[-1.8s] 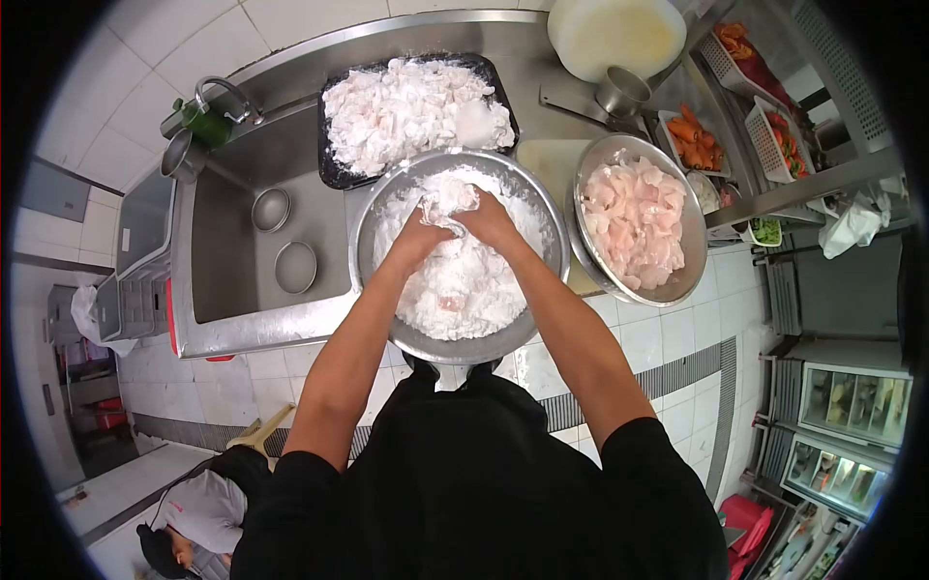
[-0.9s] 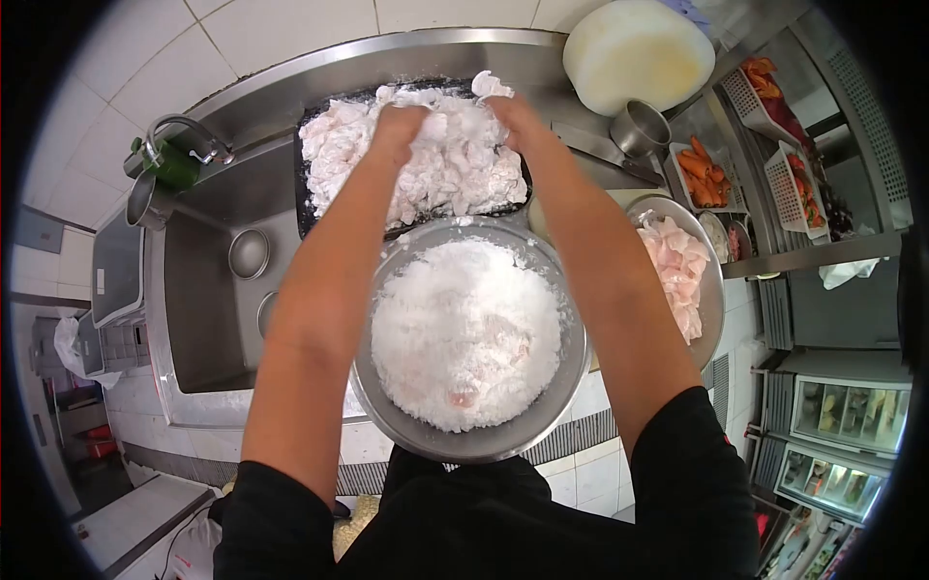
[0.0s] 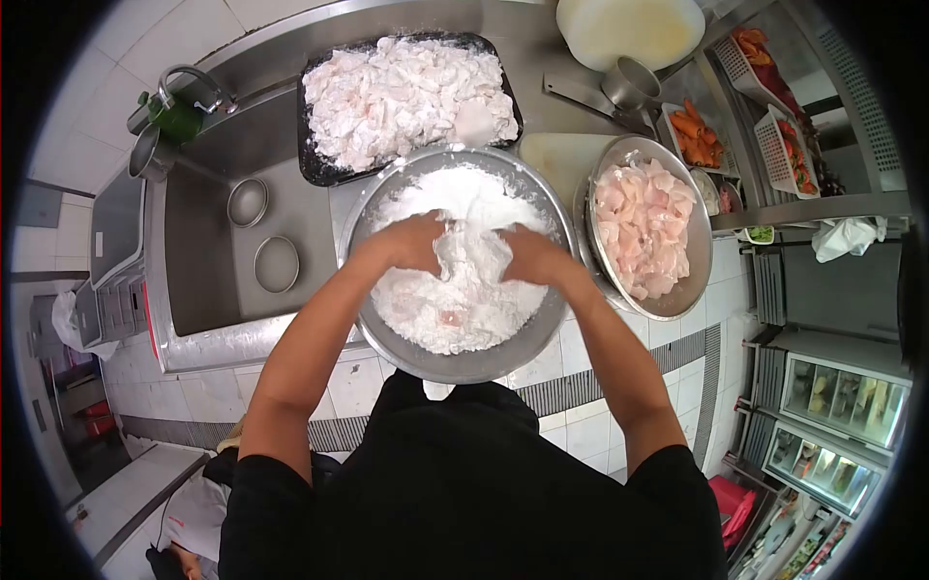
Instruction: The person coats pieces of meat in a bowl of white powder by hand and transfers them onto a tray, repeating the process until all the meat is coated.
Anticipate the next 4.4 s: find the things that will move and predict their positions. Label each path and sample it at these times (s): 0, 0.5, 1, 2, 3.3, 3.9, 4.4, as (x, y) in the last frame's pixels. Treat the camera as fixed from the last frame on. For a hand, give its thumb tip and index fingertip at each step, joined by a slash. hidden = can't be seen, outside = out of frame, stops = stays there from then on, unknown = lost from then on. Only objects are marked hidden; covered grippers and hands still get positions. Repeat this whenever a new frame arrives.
small bunch of floured meat pieces: (450, 318) (450, 318) (457, 285) (371, 92) hidden hidden hidden
handful of meat pieces: hidden hidden hidden hidden (674, 197) (671, 177) (601, 181)
left hand: (436, 268)/(448, 229) (416, 306)/(426, 267) (434, 294)/(437, 259) (342, 75)/(342, 74) (655, 202)/(635, 174) (671, 176)/(663, 165) (610, 181)/(600, 158)
right hand: (503, 275)/(494, 240) (478, 289)/(478, 248) (493, 290)/(489, 250) (403, 82)/(410, 71) (689, 219)/(707, 201) (687, 176)/(680, 171) (621, 180)/(622, 160)

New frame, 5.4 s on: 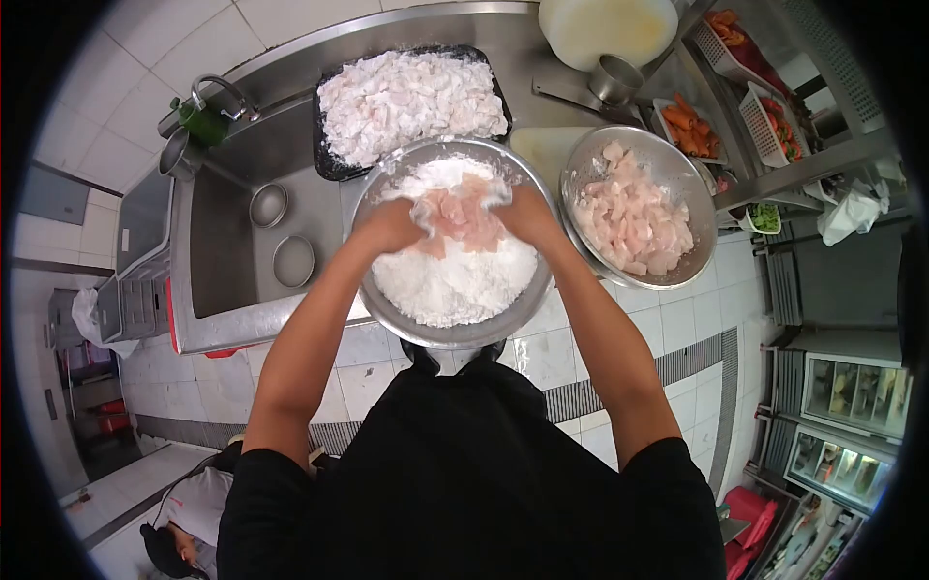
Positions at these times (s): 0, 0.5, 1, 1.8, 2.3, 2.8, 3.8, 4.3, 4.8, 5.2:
handful of meat pieces: (460, 215) (457, 202) (431, 210) (443, 204) (446, 207) (443, 210) (448, 204) (443, 216) (449, 214) (448, 206)
left hand: (424, 238)/(409, 213) (441, 230)/(427, 206) (415, 212)/(407, 191) (434, 220)/(422, 194) (422, 208)/(412, 188) (427, 229)/(416, 192) (446, 206)/(440, 184) (440, 227)/(430, 203) (420, 206)/(399, 184) (446, 200)/(445, 189)
right hand: (485, 207)/(494, 187) (484, 233)/(495, 206) (448, 208)/(445, 182) (454, 215)/(450, 179) (476, 198)/(484, 176) (460, 202)/(467, 162) (455, 193)/(456, 170) (456, 244)/(461, 192) (479, 194)/(479, 175) (462, 190)/(461, 175)

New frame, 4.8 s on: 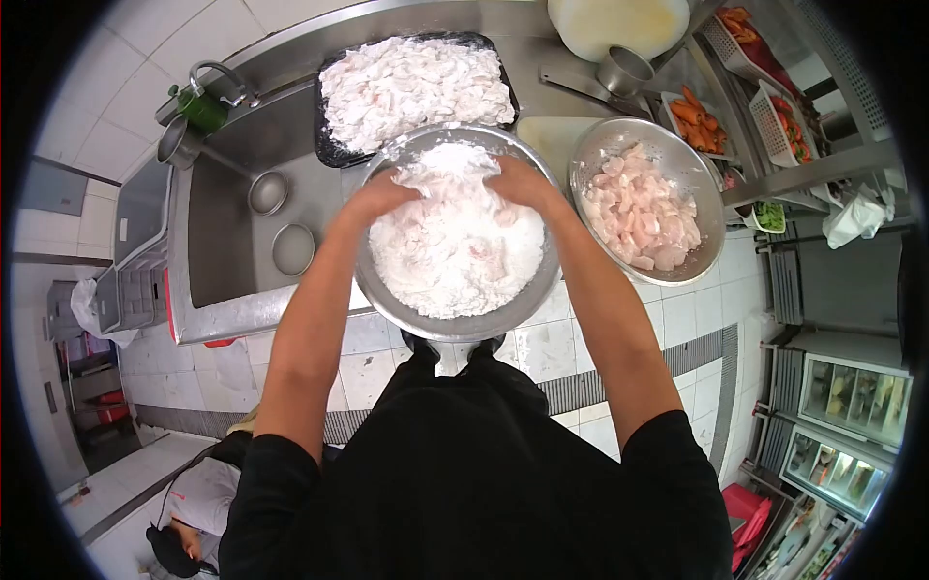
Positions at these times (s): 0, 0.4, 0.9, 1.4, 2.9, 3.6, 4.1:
handful of meat pieces: (453, 203) (453, 194) (450, 222) (434, 172) (412, 85) hidden hidden
few floured meat pieces: hidden hidden hidden hidden (463, 213) (464, 229) (457, 238)
left hand: (424, 194)/(403, 171) (451, 188)/(449, 177) (449, 244)/(444, 197) (423, 194)/(424, 166) (363, 93)/(356, 64) (431, 237)/(438, 209) (426, 257)/(425, 226)
right hand: (485, 183)/(485, 164) (468, 179)/(467, 163) (465, 256)/(469, 201) (447, 194)/(436, 160) (460, 68)/(479, 48) (498, 231)/(493, 205) (496, 248)/(494, 217)

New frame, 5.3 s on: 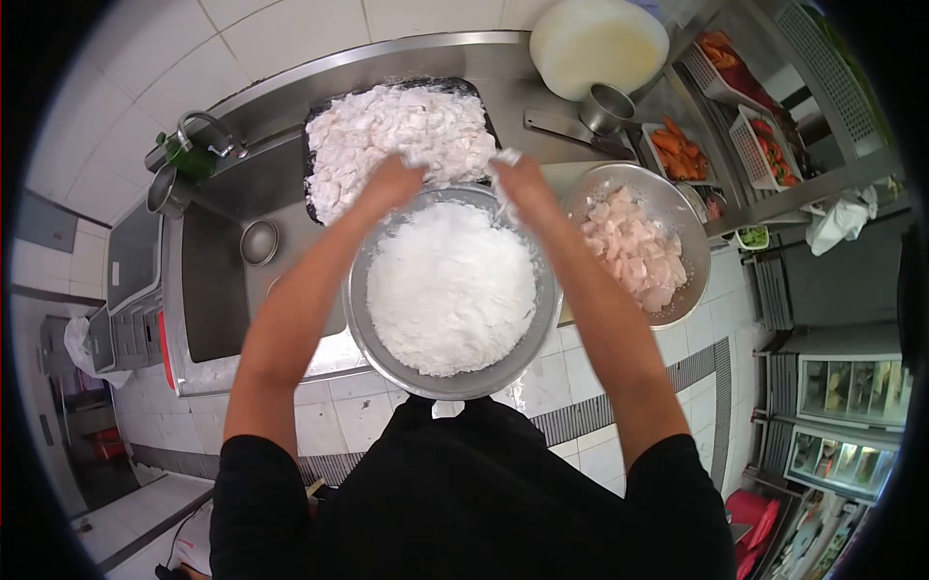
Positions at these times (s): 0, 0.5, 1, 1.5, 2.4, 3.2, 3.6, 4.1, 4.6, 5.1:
handful of meat pieces: hidden (628, 233) (625, 203) (650, 190) (453, 277) (455, 253) (449, 260) (454, 269) (453, 266) (447, 262)
left hand: (429, 167)/(399, 155) (589, 219)/(572, 201) (619, 207)/(616, 223) (646, 169)/(646, 181) (421, 260)/(408, 244) (434, 288)/(413, 268) (438, 267)/(430, 245) (431, 244)/(412, 223) (440, 245)/(432, 238) (418, 275)/(412, 237)
right hand: (489, 165)/(498, 168) (625, 219)/(631, 209) (629, 217)/(628, 216) (659, 182)/(655, 176) (488, 257)/(501, 228) (471, 296)/(474, 264) (463, 273)/(464, 238) (468, 236)/(472, 217) (464, 258)/(465, 236) (482, 252)/(477, 222)

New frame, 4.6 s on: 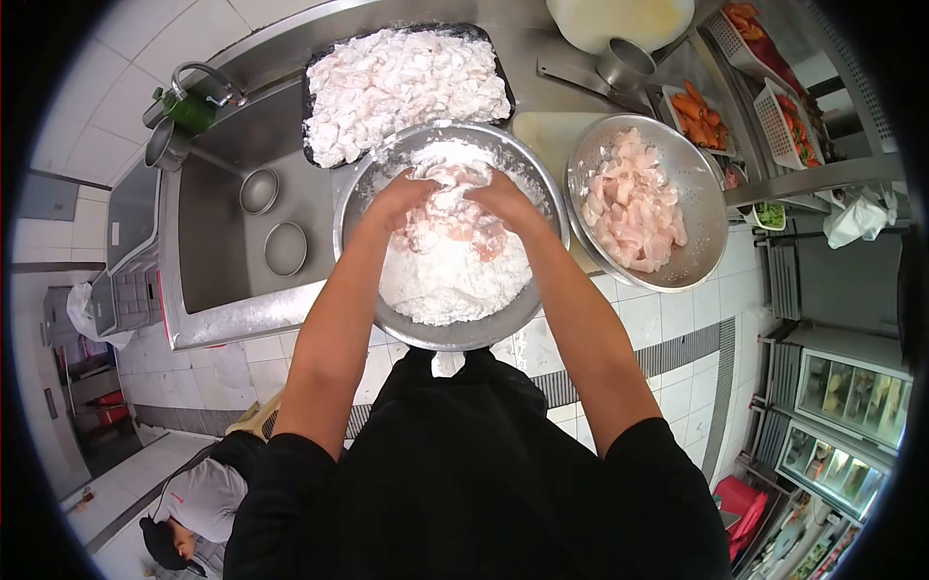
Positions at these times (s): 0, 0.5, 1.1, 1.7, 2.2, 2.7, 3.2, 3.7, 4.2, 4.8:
handful of meat pieces: (453, 207) (445, 201) (440, 208) (444, 207) (449, 226) (440, 199) (449, 228) (449, 182) (448, 206) (443, 223)
left hand: (440, 185)/(432, 178) (412, 214)/(409, 175) (423, 207)/(427, 194) (431, 179)/(422, 174) (414, 228)/(399, 196) (414, 208)/(402, 187) (420, 229)/(400, 210) (424, 183)/(403, 164) (438, 197)/(443, 184) (430, 225)/(417, 209)
right hand: (464, 199)/(467, 177) (483, 191)/(479, 160) (450, 207)/(454, 170) (462, 188)/(470, 168) (495, 229)/(501, 187) (468, 194)/(472, 170) (479, 232)/(494, 188) (476, 165)/(484, 148) (459, 190)/(463, 170) (447, 237)/(454, 191)

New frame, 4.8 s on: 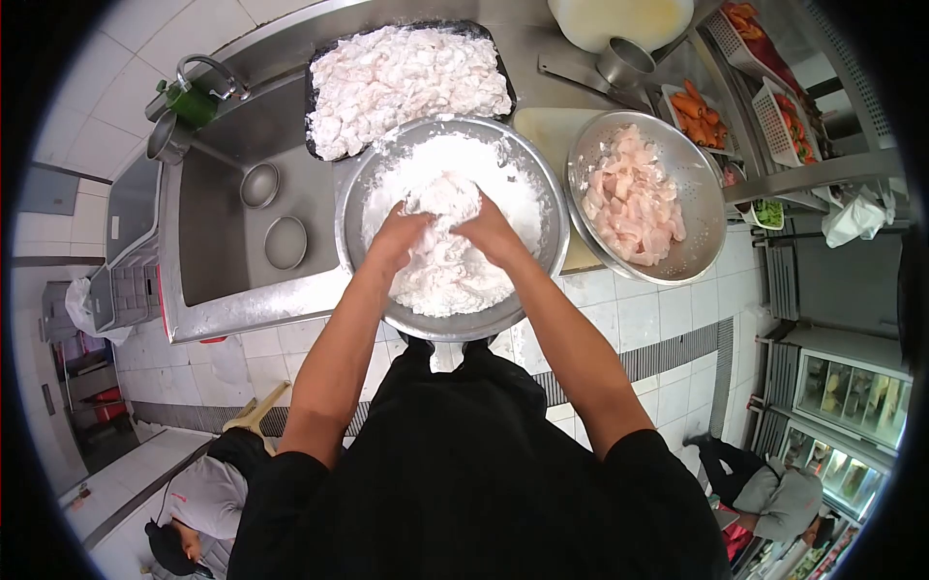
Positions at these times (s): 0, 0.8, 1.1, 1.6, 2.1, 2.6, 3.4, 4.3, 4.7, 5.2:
handful of meat pieces: (444, 215) (447, 199) (439, 184) (425, 87) (382, 16) (419, 42) hidden hidden hidden hidden
few floured meat pieces: hidden hidden hidden (435, 259) (435, 259) (435, 259) (433, 254) (448, 243) (429, 177) (370, 37)
left hand: (431, 216)/(419, 201) (411, 197)/(392, 176) (440, 218)/(425, 178) (423, 113)/(403, 82) (380, 24)/(382, 11) (385, 56)/(375, 37) (411, 219)/(415, 198) (416, 241)/(408, 218) (394, 190)/(387, 172) (332, 16)/(347, 23)
right hand: (449, 227)/(455, 183) (478, 175)/(481, 147) (440, 189)/(457, 161) (437, 75)/(439, 62) outside/(385, 1) (463, 3)/(471, 15) (446, 286)/(427, 246) (486, 260)/(482, 230) (462, 184)/(460, 166) (373, 13)/(369, 19)

